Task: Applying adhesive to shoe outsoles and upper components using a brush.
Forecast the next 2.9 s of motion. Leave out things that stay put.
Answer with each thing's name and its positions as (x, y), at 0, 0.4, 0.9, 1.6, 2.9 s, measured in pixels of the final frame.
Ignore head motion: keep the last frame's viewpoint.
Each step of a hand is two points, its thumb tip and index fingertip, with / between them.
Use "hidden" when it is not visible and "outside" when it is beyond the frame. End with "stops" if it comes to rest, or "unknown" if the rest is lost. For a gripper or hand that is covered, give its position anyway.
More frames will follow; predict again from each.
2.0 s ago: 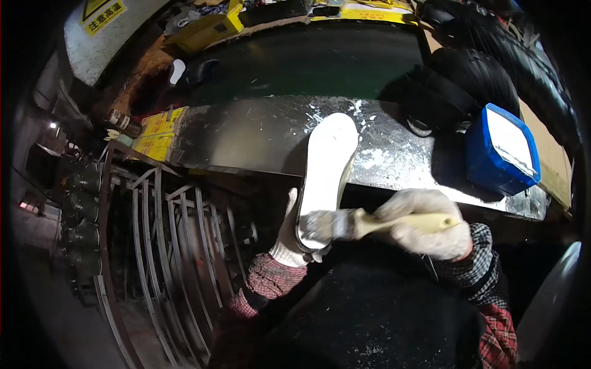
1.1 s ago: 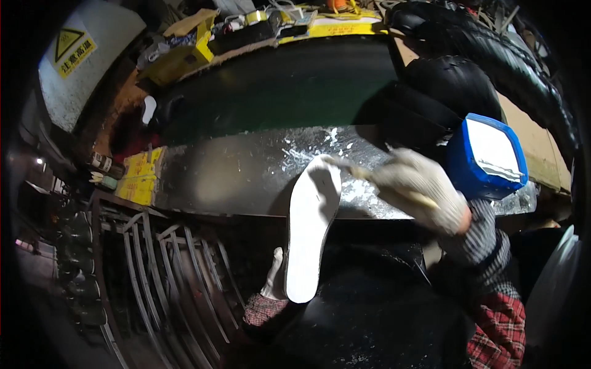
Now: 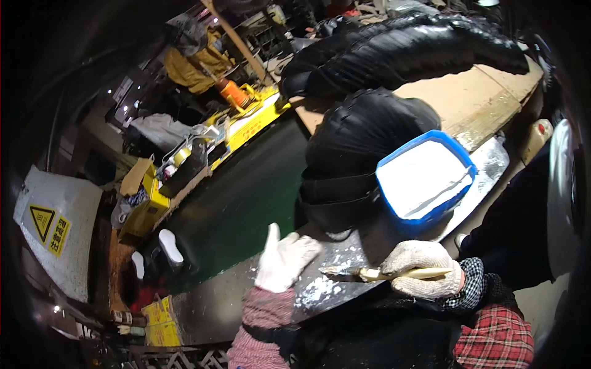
wooden-handled glue brush: (380, 274) (428, 264) (448, 186) (451, 228) outside
black shoe upper: (337, 217) (309, 246) (269, 299) (249, 299) (208, 323)
left hand: (269, 227)/(301, 231) (253, 221)/(259, 213) (272, 326)/(266, 310) (267, 309)/(272, 303) (257, 311)/(278, 297)
right hand: (393, 289)/(387, 273) (436, 280)/(428, 269) (444, 181)/(444, 177) (459, 231)/(458, 224) outside/(303, 368)

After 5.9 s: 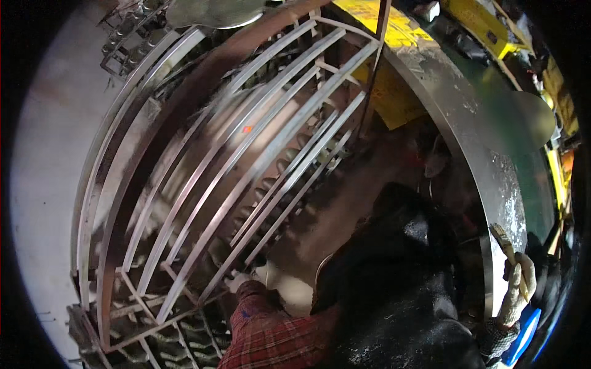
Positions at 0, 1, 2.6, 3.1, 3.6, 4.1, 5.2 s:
wooden-handled glue brush: (508, 251) (497, 333) (529, 270) (499, 299) (521, 273) (508, 276) (508, 304)
white-soled shoe form: hidden (448, 173) (467, 233) (480, 233) (471, 240) (474, 226) hidden
black shoe upper: hidden (527, 271) (527, 271) (527, 271) (527, 271) (527, 271) (560, 219)
left hand: (247, 265)/(235, 266) (416, 192)/(432, 190) (451, 212)/(459, 247) (470, 213)/(477, 232) (457, 215)/(463, 248) (461, 202)/(469, 232) (533, 227)/(538, 226)
right hand: (514, 267)/(514, 258) (501, 329)/(504, 324) (529, 271)/(528, 266) (497, 309)/(498, 297) (524, 279)/(523, 272) (499, 290)/(505, 278) (505, 306)/(511, 298)

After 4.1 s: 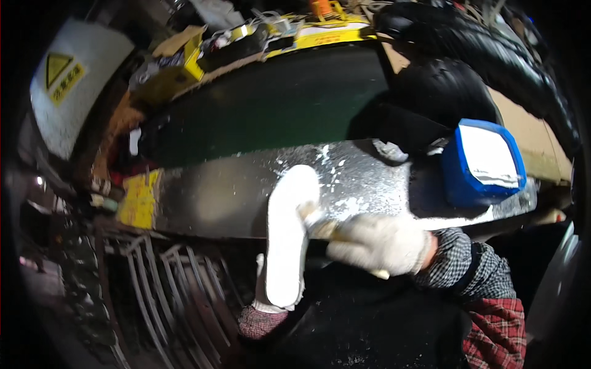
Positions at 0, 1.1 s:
wooden-handled glue brush: (340, 237) (408, 218)
black shoe upper: (406, 132) (261, 116)
left hand: (249, 256)/(292, 247) (272, 185)/(277, 168)
right hand: (352, 258)/(335, 248) (403, 232)/(399, 212)

